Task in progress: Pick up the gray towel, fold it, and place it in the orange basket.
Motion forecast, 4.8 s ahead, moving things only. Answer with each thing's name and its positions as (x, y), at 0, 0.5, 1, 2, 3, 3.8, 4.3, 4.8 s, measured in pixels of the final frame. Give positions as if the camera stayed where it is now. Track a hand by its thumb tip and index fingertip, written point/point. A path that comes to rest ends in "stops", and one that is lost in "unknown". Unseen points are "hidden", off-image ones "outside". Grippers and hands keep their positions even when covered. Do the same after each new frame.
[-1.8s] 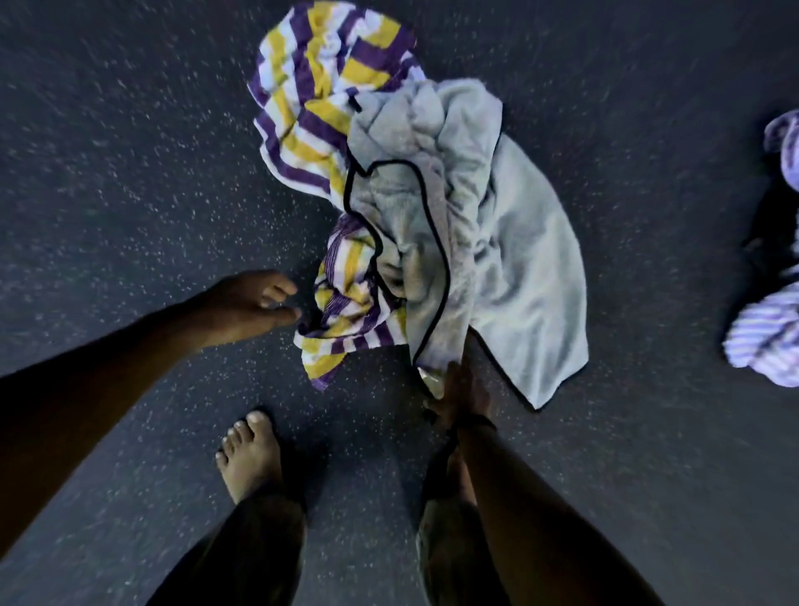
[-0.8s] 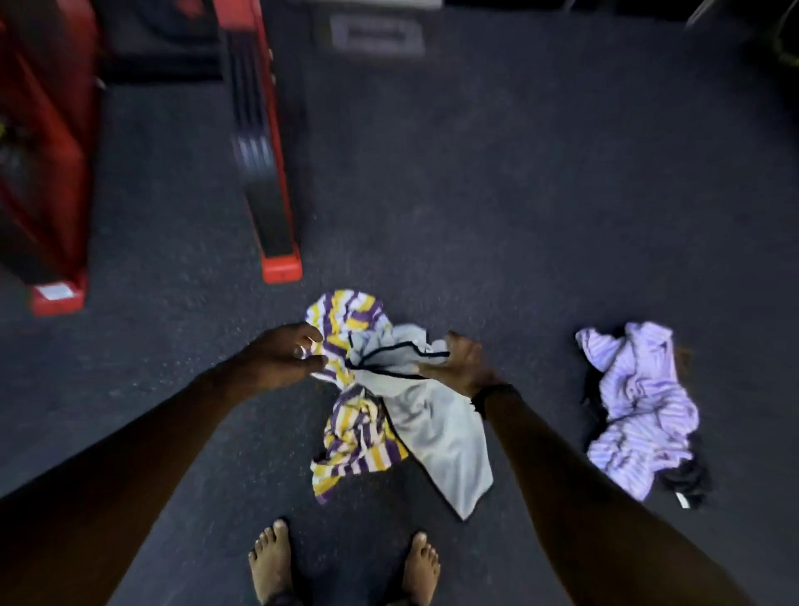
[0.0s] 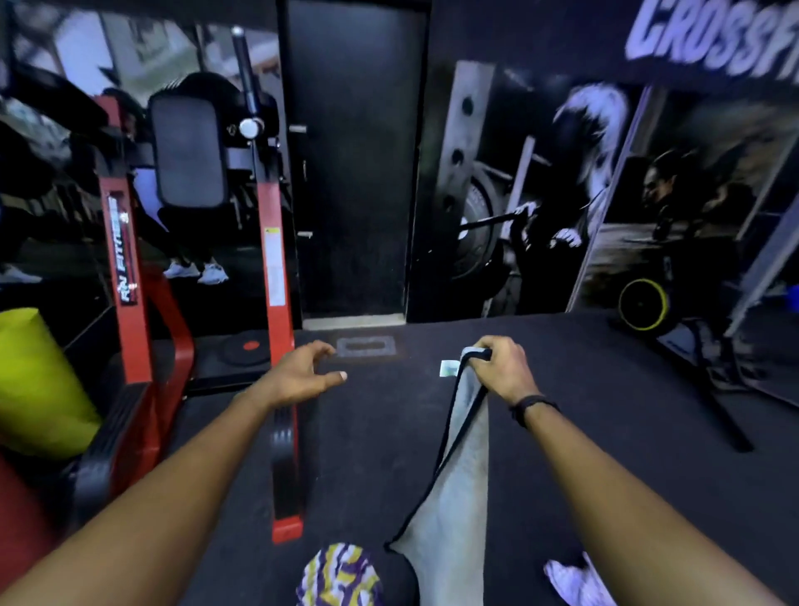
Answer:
gray towel with black trim: (452, 500) outside hidden hidden hidden hidden hidden hidden
left hand: (345, 376)/(336, 355) (557, 415)/(551, 372) unknown
right hand: (482, 359)/(475, 362) outside unknown

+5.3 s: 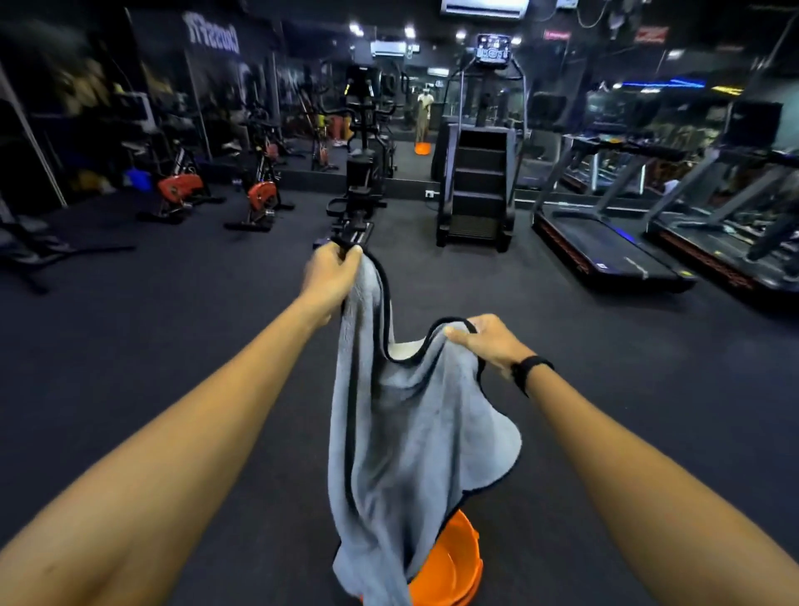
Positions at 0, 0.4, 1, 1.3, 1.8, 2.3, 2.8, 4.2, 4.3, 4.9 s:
gray towel with black trim: (406, 431) (402, 439) (386, 415) (392, 420) (410, 424) (396, 409) (396, 398) (414, 396) (409, 406) (401, 418)
left hand: (355, 248)/(354, 266) (419, 341)/(409, 337) (377, 298)/(359, 307) (405, 314)/(396, 314) (428, 334)/(419, 311) (389, 282)/(386, 267) (319, 271)/(325, 255) (385, 342)/(383, 325) (376, 309)/(377, 305) (381, 330)/(377, 334)
right hand: (439, 334)/(465, 350) (417, 329)/(418, 326) (457, 328)/(460, 327) (431, 313)/(421, 315) (429, 317)/(422, 321) (451, 399)/(473, 380) (486, 301)/(507, 299) (483, 345)/(480, 344) (494, 313)/(487, 314) (493, 342)/(489, 346)

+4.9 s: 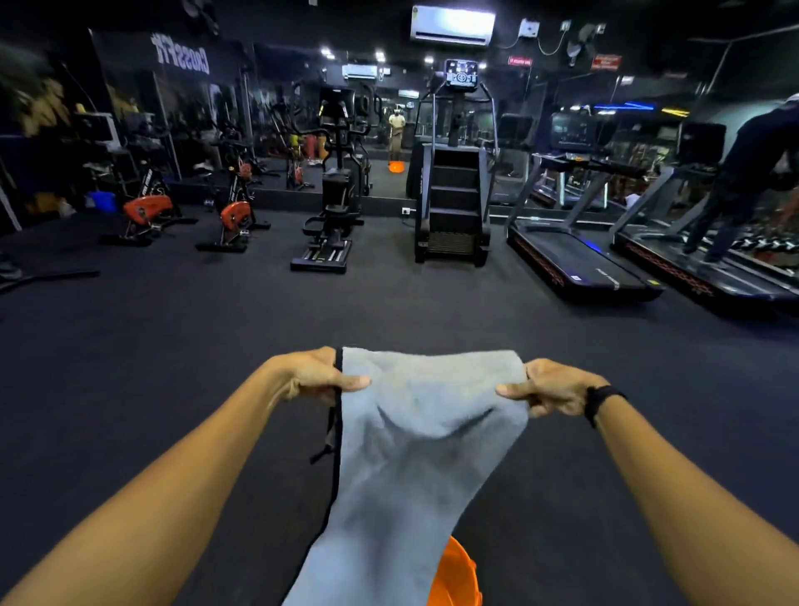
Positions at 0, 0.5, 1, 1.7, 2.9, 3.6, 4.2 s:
gray towel with black trim: (402, 462) (416, 455) (398, 438) (407, 419) (402, 440) (416, 421) (415, 370)
left hand: (377, 368)/(372, 371) (358, 343)/(356, 345) (354, 343)/(358, 334) (350, 350)/(344, 327) (342, 355)/(337, 346) (353, 336)/(351, 342) (346, 329)/(328, 295)
right hand: (494, 374)/(488, 376) (487, 356)/(472, 351) (503, 343)/(485, 342) (480, 336)/(473, 331) (498, 368)/(511, 364) (491, 340)/(486, 339) (495, 334)/(513, 303)

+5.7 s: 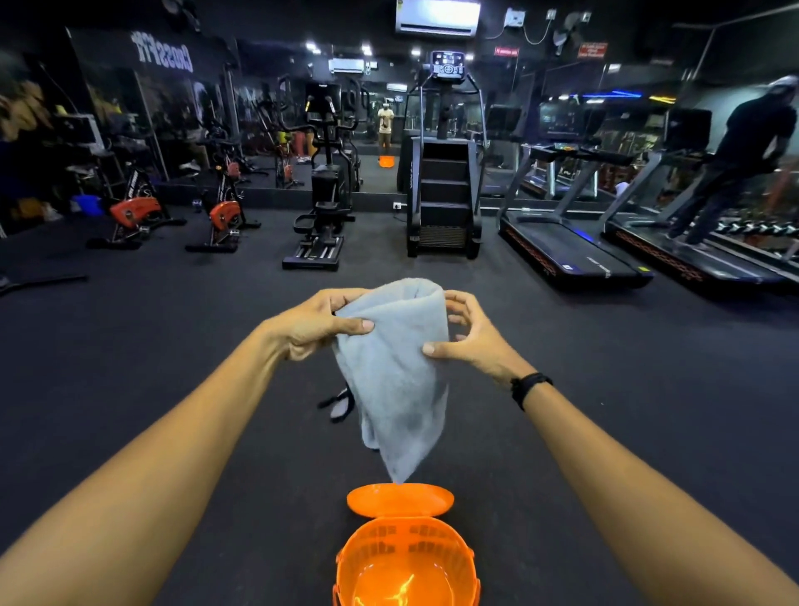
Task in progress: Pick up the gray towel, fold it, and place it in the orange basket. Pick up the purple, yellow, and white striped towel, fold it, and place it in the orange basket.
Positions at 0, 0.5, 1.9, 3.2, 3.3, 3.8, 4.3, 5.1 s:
gray towel with black trim: (397, 369) (403, 323) (453, 441) (399, 512) (399, 512) (399, 512) hidden hidden
left hand: (380, 331)/(389, 306) (320, 284)/(320, 271) (359, 442)/(350, 427) (367, 445)/(358, 430) (365, 418)/(355, 404) (339, 300)/(319, 288) (174, 261)/(121, 237) unknown
right hand: (421, 350)/(435, 303) (476, 335)/(461, 322) (455, 420)/(469, 413) (427, 429)/(437, 413) (426, 398)/(437, 383) (414, 277)/(421, 261) (310, 236)/(309, 216) unknown

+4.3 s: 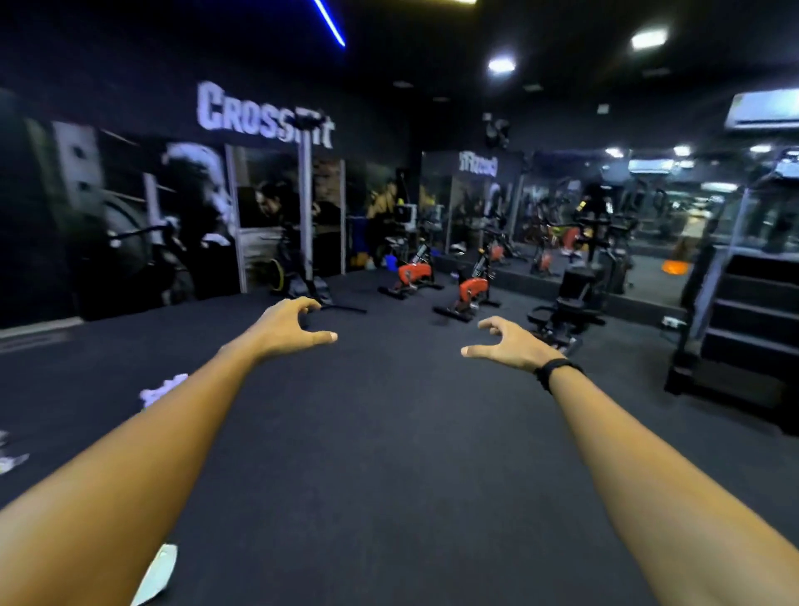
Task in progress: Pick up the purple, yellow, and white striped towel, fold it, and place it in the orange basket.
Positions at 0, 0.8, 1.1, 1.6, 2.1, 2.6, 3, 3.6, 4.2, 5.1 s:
left hand: (328, 335)/(313, 307) outside outside outside outside outside outside outside outside outside
right hand: (454, 346)/(471, 324) outside outside outside outside outside outside outside outside outside

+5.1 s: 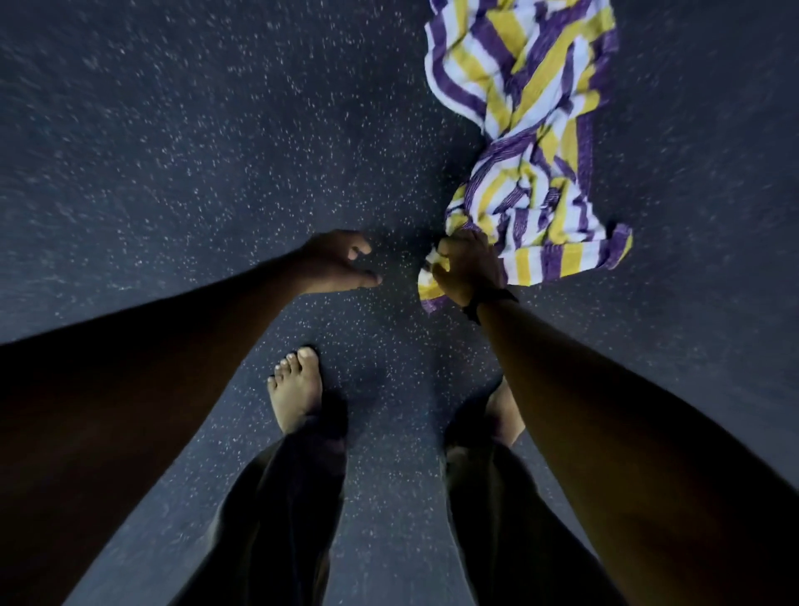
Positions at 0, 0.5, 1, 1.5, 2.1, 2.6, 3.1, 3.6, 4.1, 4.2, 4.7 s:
purple, yellow and white striped towel: (524, 144) outside hidden hidden hidden hidden hidden hidden hidden hidden hidden

